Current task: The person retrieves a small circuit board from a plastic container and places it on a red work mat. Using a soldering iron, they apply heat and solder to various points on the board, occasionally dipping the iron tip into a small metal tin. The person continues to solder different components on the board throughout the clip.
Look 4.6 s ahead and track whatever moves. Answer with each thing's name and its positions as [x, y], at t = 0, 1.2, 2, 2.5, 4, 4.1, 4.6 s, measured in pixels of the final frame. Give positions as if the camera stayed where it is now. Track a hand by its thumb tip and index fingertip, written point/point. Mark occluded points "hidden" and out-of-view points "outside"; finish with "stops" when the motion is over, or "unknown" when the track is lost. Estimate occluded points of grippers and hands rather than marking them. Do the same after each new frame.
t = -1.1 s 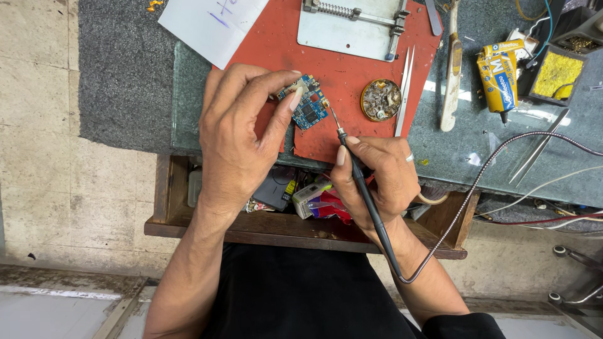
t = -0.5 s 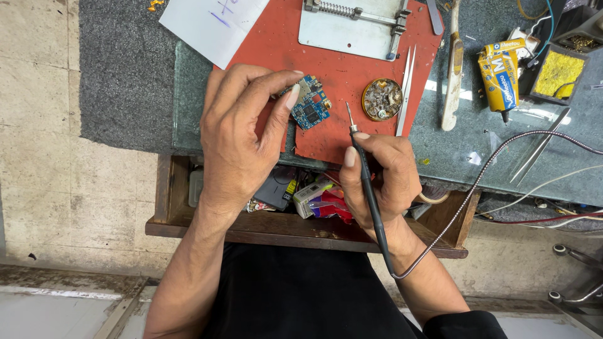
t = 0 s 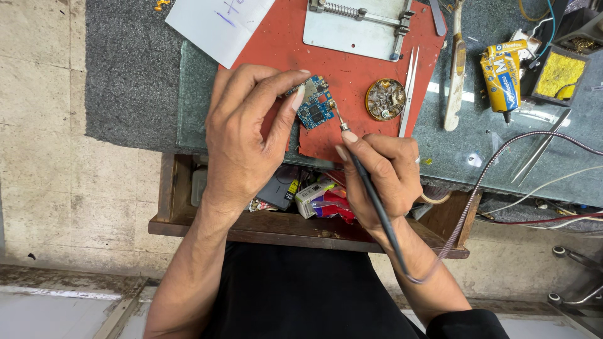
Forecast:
black soldering iron: [369, 186] [415, 187] [381, 189] [379, 185] stops
left hand: [303, 95]/[303, 78] [328, 133]/[312, 57] [321, 129]/[315, 83] [319, 123]/[316, 81] stops
right hand: [339, 145]/[352, 136] [393, 141]/[398, 124] [359, 145]/[366, 135] [350, 144]/[357, 135] [346, 143]/[355, 136] stops

